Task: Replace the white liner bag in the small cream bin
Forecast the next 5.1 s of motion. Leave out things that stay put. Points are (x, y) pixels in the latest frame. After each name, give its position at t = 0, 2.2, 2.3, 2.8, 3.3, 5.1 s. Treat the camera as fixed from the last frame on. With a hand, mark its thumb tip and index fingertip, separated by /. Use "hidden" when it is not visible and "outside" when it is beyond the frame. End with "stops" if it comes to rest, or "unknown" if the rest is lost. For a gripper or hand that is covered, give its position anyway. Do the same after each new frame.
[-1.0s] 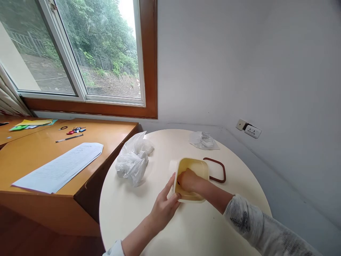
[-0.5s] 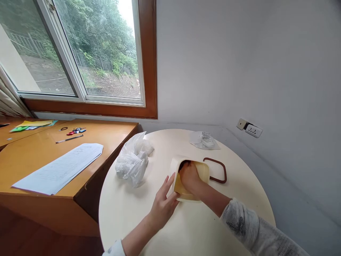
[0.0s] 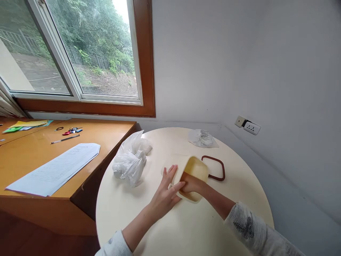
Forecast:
small cream bin: (186, 177) (181, 174) (180, 174) (179, 174) (179, 173) (182, 165)
left hand: (177, 191)/(184, 184) (177, 185)/(179, 168) (177, 183)/(177, 167) (174, 186)/(166, 161) (173, 185)/(166, 159) (176, 176)/(168, 155)

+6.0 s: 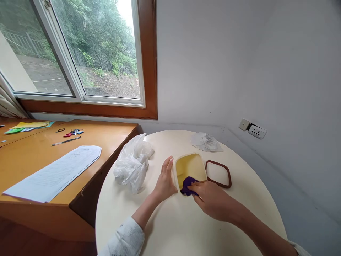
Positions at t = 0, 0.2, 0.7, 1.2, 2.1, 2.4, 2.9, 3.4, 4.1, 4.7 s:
small cream bin: (188, 173) (187, 170) (185, 167) (188, 162) (192, 170) (193, 172) (191, 170) (191, 170) (188, 165) (191, 165)
purple cloth: (189, 186) (188, 186) (188, 185) (187, 176) (186, 171) (185, 170) (196, 181) (196, 181) (192, 181) (184, 177)
left hand: (184, 185)/(173, 159) (183, 185)/(171, 156) (180, 186)/(171, 152) (182, 179)/(170, 159) (185, 183)/(180, 160) (185, 183)/(182, 162) (186, 184)/(179, 159) (186, 185)/(178, 157) (181, 180)/(174, 151) (185, 176)/(173, 157)
right hand: (195, 193)/(189, 196) (196, 194)/(185, 188) (200, 186)/(185, 183) (193, 181)/(183, 173) (185, 184)/(182, 185) (187, 179)/(187, 180) (204, 186)/(194, 185) (205, 187)/(194, 185) (202, 184)/(187, 177) (189, 184)/(182, 184)

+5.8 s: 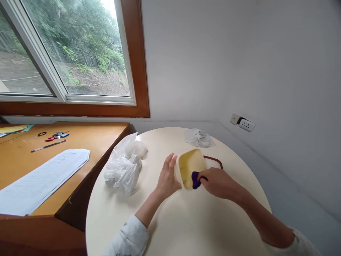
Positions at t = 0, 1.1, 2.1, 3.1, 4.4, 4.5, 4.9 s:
small cream bin: (190, 168) (186, 165) (183, 178) (178, 180) (191, 175) stops
purple cloth: (196, 180) (183, 182) (214, 176) (212, 178) (242, 191) (242, 191) (216, 174)
left hand: (187, 182)/(176, 156) (184, 184)/(168, 154) (175, 185)/(164, 155) (171, 188)/(160, 155) (135, 174)/(133, 157) (133, 174)/(132, 158) (144, 179)/(145, 172)
right hand: (203, 177)/(201, 186) (189, 179)/(179, 183) (210, 177)/(210, 171) (211, 180)/(208, 178) (240, 186)/(235, 177) (240, 184)/(235, 176) (218, 175)/(214, 168)

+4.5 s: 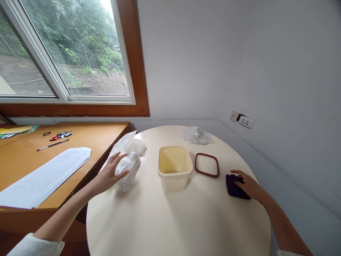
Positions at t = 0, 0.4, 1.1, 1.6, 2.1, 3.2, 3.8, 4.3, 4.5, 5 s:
purple cloth: (237, 186) (211, 170) (202, 176) (196, 221) (195, 244) (177, 223) (183, 218) (185, 218) (192, 218) (239, 196)
brown bin rim ring: (207, 165) (207, 165) (209, 167) (201, 200) (196, 212) (171, 208) (164, 202) (170, 204) (171, 203) (216, 184)
left hand: (129, 170)/(129, 155) (139, 175)/(141, 168) (184, 194)/(188, 186) (197, 212)/(201, 198) (174, 203)/(178, 216) (151, 189)/(147, 210) (144, 177)/(140, 198) (156, 185)/(144, 205) (150, 180)/(142, 200) (165, 184)/(172, 191)
right hand: (236, 180)/(231, 172) (213, 171)/(209, 164) (204, 176)/(202, 175) (201, 221)/(197, 226) outside/(192, 240) (183, 220)/(181, 227) (183, 209)/(184, 220) (190, 212)/(183, 218) (198, 210)/(192, 220) (240, 194)/(230, 188)

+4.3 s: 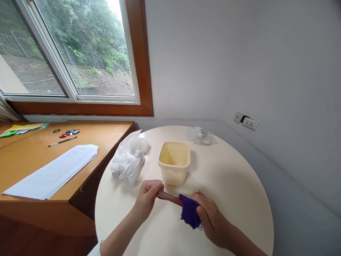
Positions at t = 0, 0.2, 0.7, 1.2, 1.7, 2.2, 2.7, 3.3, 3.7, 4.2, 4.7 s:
purple cloth: (190, 211) (196, 212) (243, 190) (211, 173) (214, 163) (224, 163) (226, 167) (232, 174) (232, 180) (231, 183) (231, 183)
brown bin rim ring: (175, 199) (175, 198) (219, 182) (208, 167) stops
white liner bag: (128, 159) (128, 159) (128, 159) (128, 159) (128, 159) (128, 159) (128, 159) (128, 159) (128, 159) (123, 153) (127, 152)
left hand: (162, 180)/(151, 198) (156, 175)/(149, 194) (171, 180)/(177, 187) (172, 185)/(177, 191) (171, 184)/(176, 189) (170, 183)/(176, 189) (170, 184)/(176, 189) (171, 184)/(175, 190) (163, 181)/(161, 191) (130, 182)/(129, 159) (123, 171)/(126, 162)
right hand: (195, 205)/(187, 212) (203, 205)/(196, 215) (243, 191)/(233, 186) (214, 177)/(209, 173) (217, 165)/(214, 169) (239, 163)/(227, 160) (228, 167)/(224, 163) (233, 172)/(233, 166) (235, 176)/(234, 166) (240, 174)/(241, 163) (228, 178)/(225, 173)

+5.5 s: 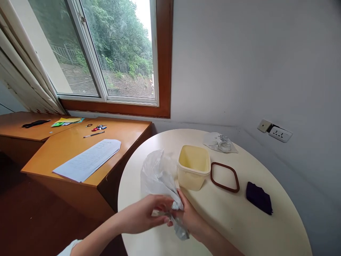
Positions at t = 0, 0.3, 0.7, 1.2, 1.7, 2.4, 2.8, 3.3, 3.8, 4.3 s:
white liner bag: (161, 186) (164, 193) (164, 201) (189, 175) (244, 128) (211, 134) (199, 144) (194, 144) (192, 149) (186, 175)
left hand: (168, 218)/(176, 206) (154, 213)/(165, 174) (159, 213)/(166, 210) (139, 172)/(152, 163) (191, 141)/(194, 139) (198, 165)/(194, 168) (196, 134)/(192, 148) (187, 134)/(190, 135) unknown
right hand: (168, 210)/(169, 191) (178, 210)/(173, 204) (178, 214)/(173, 215) (230, 181)/(224, 173) (291, 122)/(301, 111) (229, 119)/(220, 113) (209, 135)/(201, 133) (200, 142)/(193, 133) (222, 135)/(220, 135) (229, 152)/(224, 151)

